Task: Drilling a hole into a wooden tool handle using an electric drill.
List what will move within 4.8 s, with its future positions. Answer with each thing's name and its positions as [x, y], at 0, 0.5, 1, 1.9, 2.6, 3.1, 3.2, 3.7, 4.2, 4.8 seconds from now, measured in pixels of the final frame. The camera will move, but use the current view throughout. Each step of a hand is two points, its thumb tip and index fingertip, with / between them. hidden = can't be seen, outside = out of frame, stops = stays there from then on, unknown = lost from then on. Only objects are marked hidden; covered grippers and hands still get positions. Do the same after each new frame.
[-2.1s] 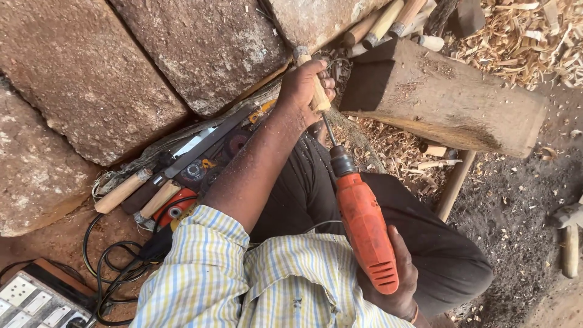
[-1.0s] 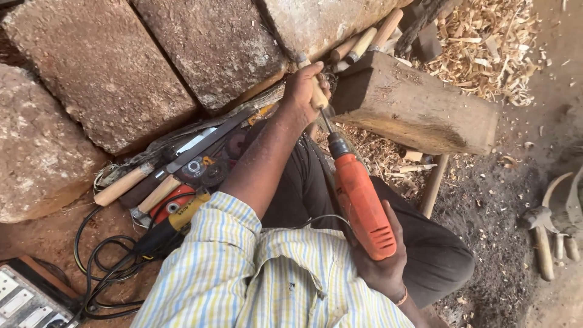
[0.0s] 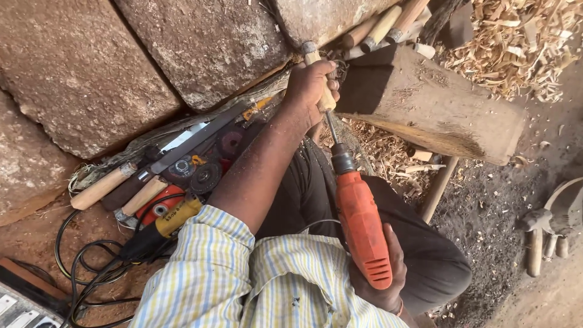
pale wooden handle with metal ferrule: [319, 78] [320, 78] [321, 75] [321, 80] [324, 82] [326, 82] [326, 82] [325, 82] [331, 78] [327, 83]
left hand: [332, 63]/[330, 65] [332, 63]/[329, 65] [335, 56]/[329, 61] [338, 69]/[330, 68] [340, 65]/[335, 68] [342, 73]/[337, 72] [343, 74]/[335, 72] [337, 69]/[334, 73] [348, 67]/[346, 69] [344, 76]/[342, 78]
right hand: [357, 251]/[383, 231] [357, 253]/[390, 227] [352, 252]/[388, 222] [355, 252]/[382, 234] [353, 252]/[390, 221] [352, 250]/[379, 229] [353, 250]/[384, 227] [355, 244]/[390, 219] stops

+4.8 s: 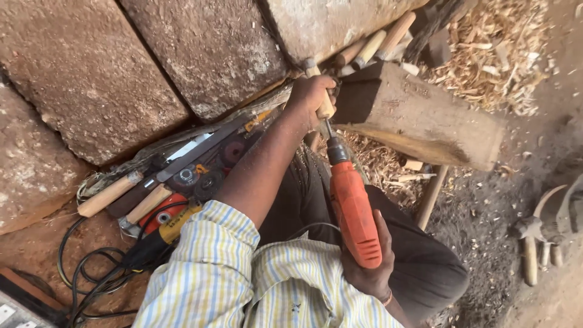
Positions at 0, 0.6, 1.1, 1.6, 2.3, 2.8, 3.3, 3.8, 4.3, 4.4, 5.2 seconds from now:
orange electric drill: [354, 208] [352, 213] [361, 203] [360, 209] [351, 211] [351, 213] [362, 203] [361, 211] [355, 207] [355, 206] [344, 194]
right hand: [348, 242]/[380, 213] [345, 241]/[378, 217] [350, 242]/[380, 208] [345, 247]/[377, 214] [345, 242]/[377, 218] [345, 241]/[378, 216] [352, 242]/[383, 208] [349, 248]/[380, 214] [349, 241]/[382, 210] [348, 240]/[380, 211] [343, 232]/[369, 203]

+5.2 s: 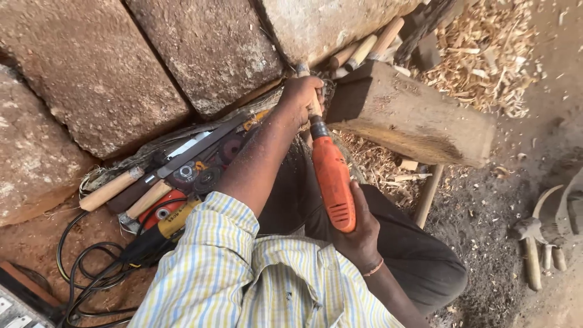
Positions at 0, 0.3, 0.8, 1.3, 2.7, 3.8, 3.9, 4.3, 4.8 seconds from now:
orange electric drill: [332, 178] [332, 189] [371, 211] [421, 220] [419, 225] [400, 234] [397, 229] [376, 210] [375, 212]
pale wooden handle with metal ferrule: [309, 90] [315, 87] [342, 66] [288, 165] [116, 169] stops
rough wooden handle with metal ferrule: [146, 200] [146, 200] [146, 200] [146, 200] [164, 159] [350, 110] [350, 112] [344, 111] [342, 105]
left hand: [322, 84]/[320, 86] [329, 78]/[325, 80] [349, 44]/[352, 51] [286, 148]/[295, 127] [180, 154]/[165, 136] [328, 59]/[340, 65] [344, 68]/[348, 70] [348, 83]/[343, 84] [347, 83]/[344, 85]
right hand: [333, 216]/[356, 184] [333, 228]/[356, 197] [355, 249]/[382, 229] [398, 248]/[387, 229] [398, 256]/[406, 226] [383, 273]/[396, 246] [379, 266]/[392, 241] [366, 246]/[398, 218] [359, 251]/[392, 225]

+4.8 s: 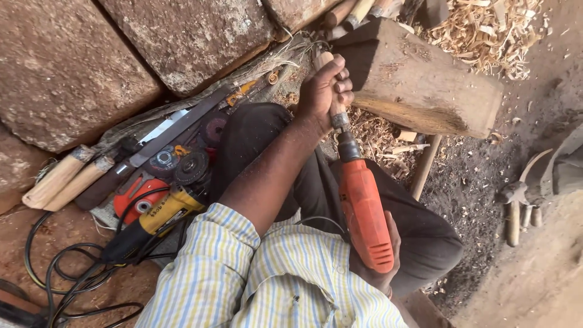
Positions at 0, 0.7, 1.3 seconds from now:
orange electric drill: [365, 210] [368, 208] [411, 247]
rough wooden handle with metal ferrule: [332, 89] [335, 96] [373, 121]
left hand: [340, 61]/[335, 62] [346, 69]/[341, 67] [381, 135]/[387, 105]
right hand: [348, 251]/[384, 225] [351, 243]/[391, 220] [391, 282]/[390, 254]

